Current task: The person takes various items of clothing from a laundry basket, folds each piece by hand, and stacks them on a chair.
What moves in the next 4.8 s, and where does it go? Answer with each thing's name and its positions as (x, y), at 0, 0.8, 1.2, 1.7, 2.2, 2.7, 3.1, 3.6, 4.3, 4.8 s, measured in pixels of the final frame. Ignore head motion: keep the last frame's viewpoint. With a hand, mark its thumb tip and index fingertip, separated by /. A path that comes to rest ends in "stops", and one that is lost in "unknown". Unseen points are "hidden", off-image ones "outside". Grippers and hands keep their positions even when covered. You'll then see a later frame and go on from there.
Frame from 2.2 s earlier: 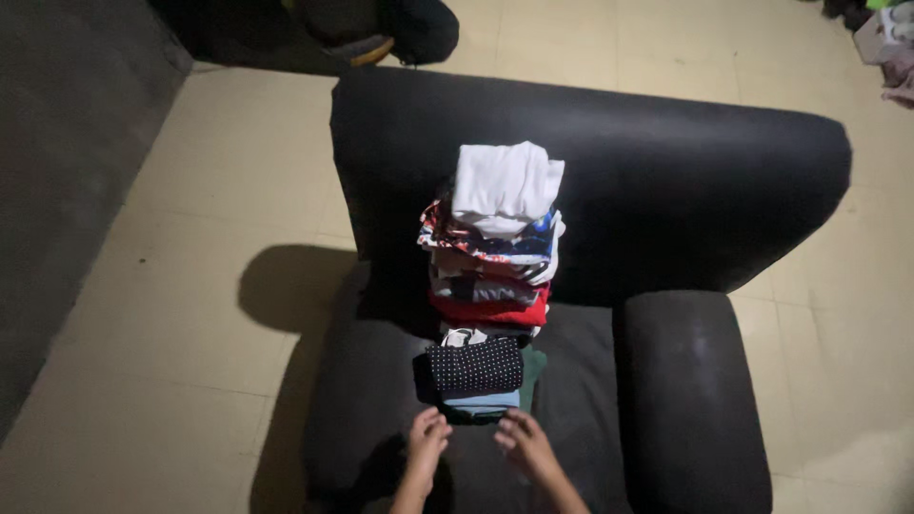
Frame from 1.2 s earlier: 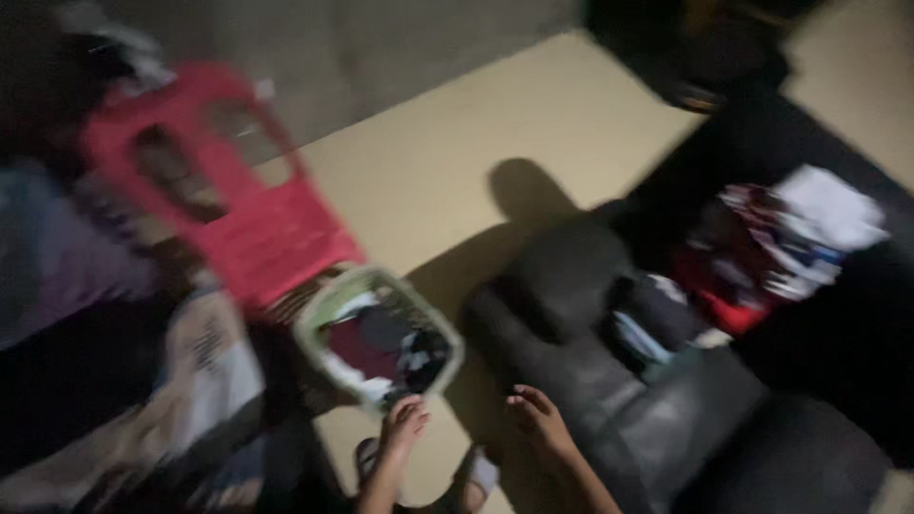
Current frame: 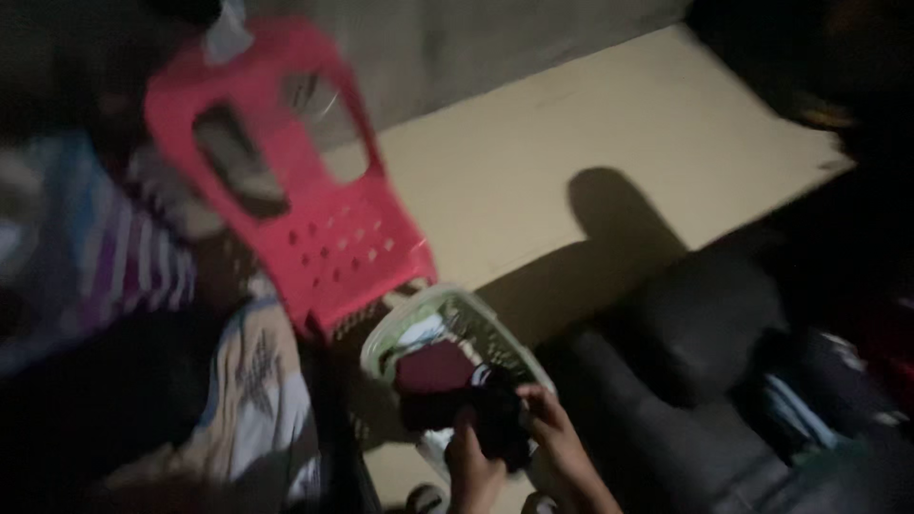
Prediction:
dark gray garment: (478, 414) outside outside outside outside outside outside outside outside outside
left hand: (503, 448)/(471, 413) outside outside outside outside outside outside outside outside outside
right hand: (525, 420)/(518, 398) outside outside outside outside outside outside outside outside outside

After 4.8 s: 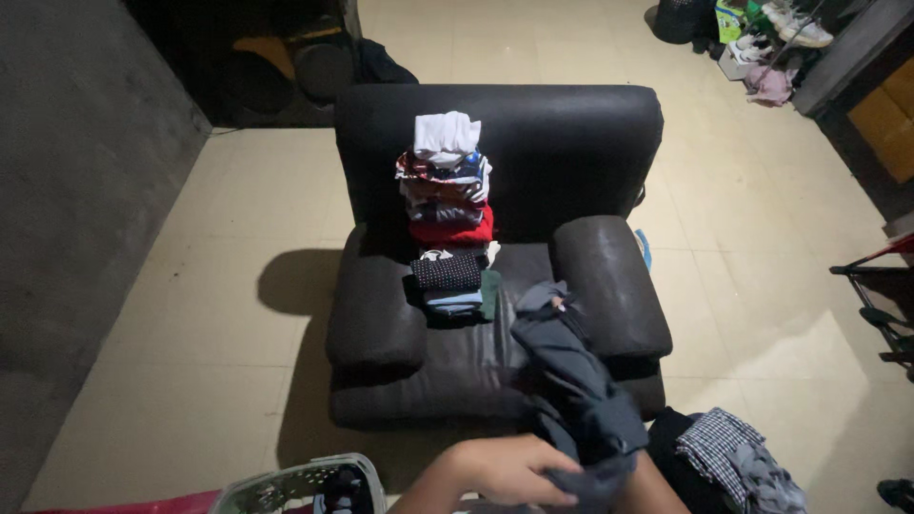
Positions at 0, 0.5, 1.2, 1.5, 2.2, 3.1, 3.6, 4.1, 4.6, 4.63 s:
dark gray garment: (578, 393) (548, 395) (572, 311) (574, 303) (518, 377) (544, 408) (573, 407) (549, 379) (570, 408) (571, 409)
left hand: (564, 486)/(579, 480) (478, 330)/(475, 301) (550, 413)/(552, 377) (521, 354)/(508, 313) (493, 362)/(506, 332) (533, 396)/(541, 385) (548, 385)/(564, 382) (451, 311)/(464, 323) (460, 329)/(467, 329) (468, 338)/(478, 340)
right hand: (535, 367)/(511, 344) (553, 364)/(527, 356) (618, 332)/(607, 268) (594, 352)/(610, 264) (601, 349)/(584, 352) (595, 404)/(555, 375) (602, 392)/(567, 365) (647, 362)/(614, 350) (567, 377)/(538, 370) (567, 375)/(539, 368)

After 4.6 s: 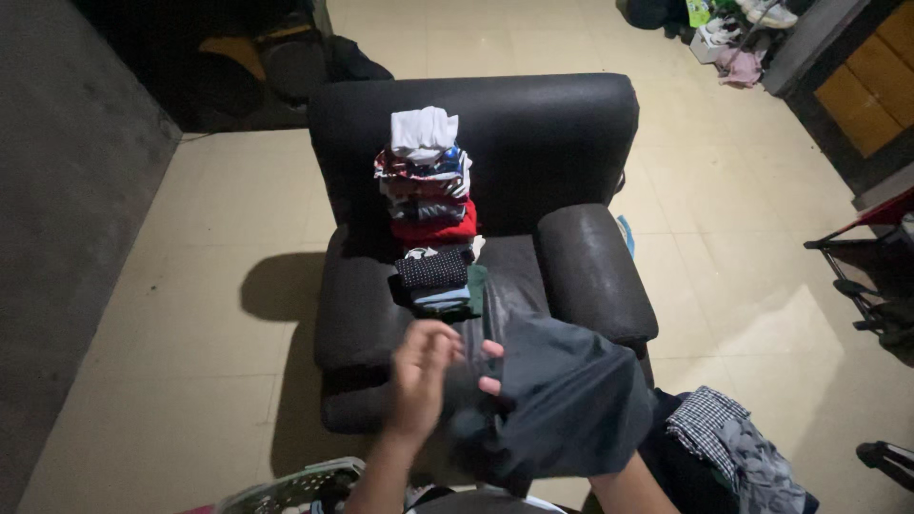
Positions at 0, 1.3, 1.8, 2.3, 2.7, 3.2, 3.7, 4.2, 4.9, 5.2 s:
dark gray garment: (557, 400) (521, 380) (527, 368) (544, 412) (561, 361) (515, 336) (513, 290) (522, 307) (511, 325) (509, 313)
left hand: (449, 338)/(459, 339) (487, 373)/(493, 338) (398, 313)/(415, 306) (475, 372)/(487, 358) (427, 334)/(434, 311) (476, 299)/(477, 284) (399, 235)/(385, 236) (403, 341)/(403, 321) (356, 274)/(364, 273) (357, 290)/(354, 287)
right hand: (551, 367)/(523, 361) (556, 330)/(535, 325) (579, 335)/(549, 330) (570, 383)/(546, 384) (555, 316)/(532, 315) (527, 339)/(513, 332) (607, 337)/(632, 299) (647, 256)/(640, 246) (668, 268)/(679, 259) (690, 261)/(697, 259)

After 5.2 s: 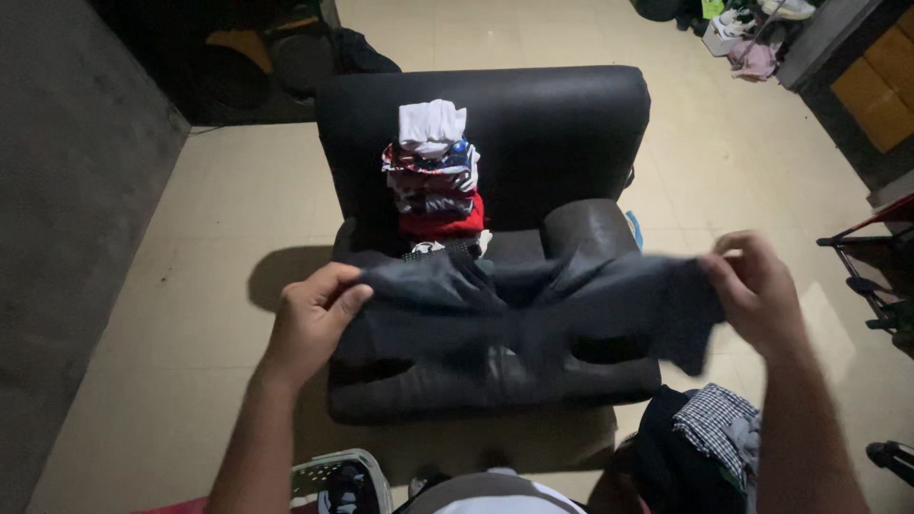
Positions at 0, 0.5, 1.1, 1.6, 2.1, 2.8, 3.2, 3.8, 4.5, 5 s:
dark gray garment: (521, 314) (514, 382) (462, 370) (518, 363) (523, 325) (535, 342) (574, 373) (552, 363) (446, 375) (509, 393)
left hand: (370, 289)/(366, 285) (473, 355)/(485, 360) (401, 382)/(426, 383) (422, 344)/(424, 354) (388, 320)/(400, 313) (338, 367)/(316, 327) (545, 289)/(524, 264) (484, 345)/(459, 321) (457, 358)/(467, 369) (481, 369)/(480, 354)
right hand: (706, 265)/(713, 263) (637, 318)/(593, 310) (599, 363)/(605, 357) (619, 323)/(639, 281) (665, 280)/(678, 245) (751, 322)/(776, 321) (570, 283)/(564, 228) (604, 341)/(603, 314) (535, 320)/(532, 305) (547, 361)/(525, 366)

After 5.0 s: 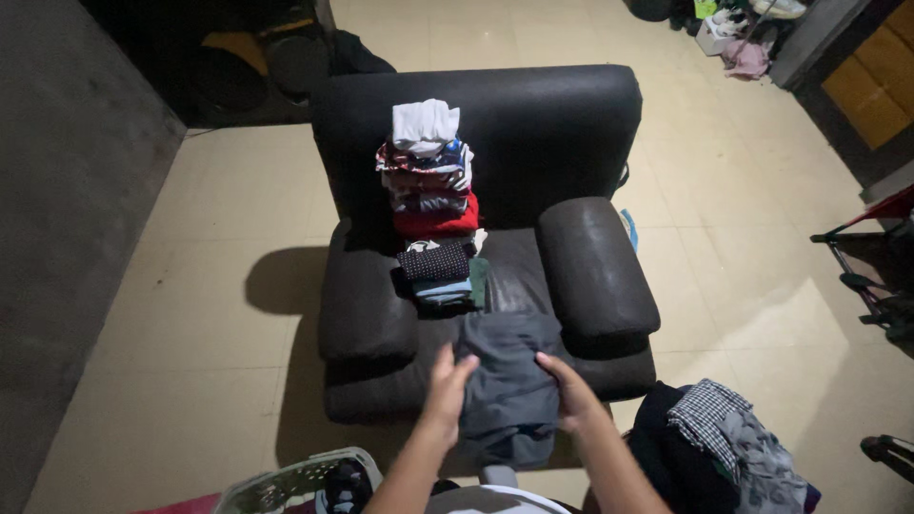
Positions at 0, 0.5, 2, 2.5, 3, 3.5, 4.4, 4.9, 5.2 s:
dark gray garment: (507, 385) (500, 357) (440, 258) stops
maroon garment: hidden hidden hidden hidden outside outside outside (433, 385) (509, 401)
left hand: (478, 361)/(478, 347) (482, 348)/(463, 333) (405, 258)/(402, 262) (421, 367)/(429, 366) outside/(356, 509) outside outside (427, 443)/(441, 425) (463, 397)/(471, 377)
right hand: (544, 354)/(523, 359) (559, 327)/(548, 321) (473, 270)/(478, 266) (481, 337)/(476, 332) (399, 422)/(392, 421) outside (346, 510)/(350, 500) (480, 444)/(481, 393) (538, 438)/(527, 422)

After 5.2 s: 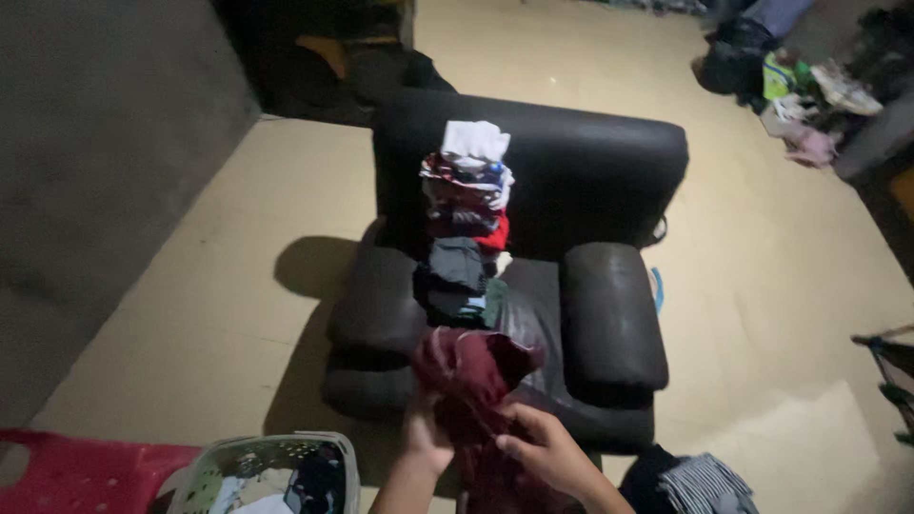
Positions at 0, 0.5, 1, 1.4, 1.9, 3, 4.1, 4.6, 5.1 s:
maroon garment: (476, 393) (523, 397) (462, 327) (486, 374) (526, 360) (488, 330) (469, 345) (513, 319) (484, 327)
left hand: (437, 387)/(451, 372) (508, 385)/(507, 368) (428, 282)/(452, 302) (572, 502)/(592, 472) (574, 445)/(583, 429) (477, 328)/(487, 279) (397, 276)/(418, 281) (429, 290)/(462, 297) (439, 273)/(426, 263)
right hand: (499, 438)/(492, 421) (509, 404)/(502, 382) (571, 361)/(578, 306) (498, 366)/(507, 329) (478, 375)/(483, 357) (564, 363)/(561, 348) (546, 404)/(534, 382) (638, 335)/(658, 314) (621, 331)/(625, 289)

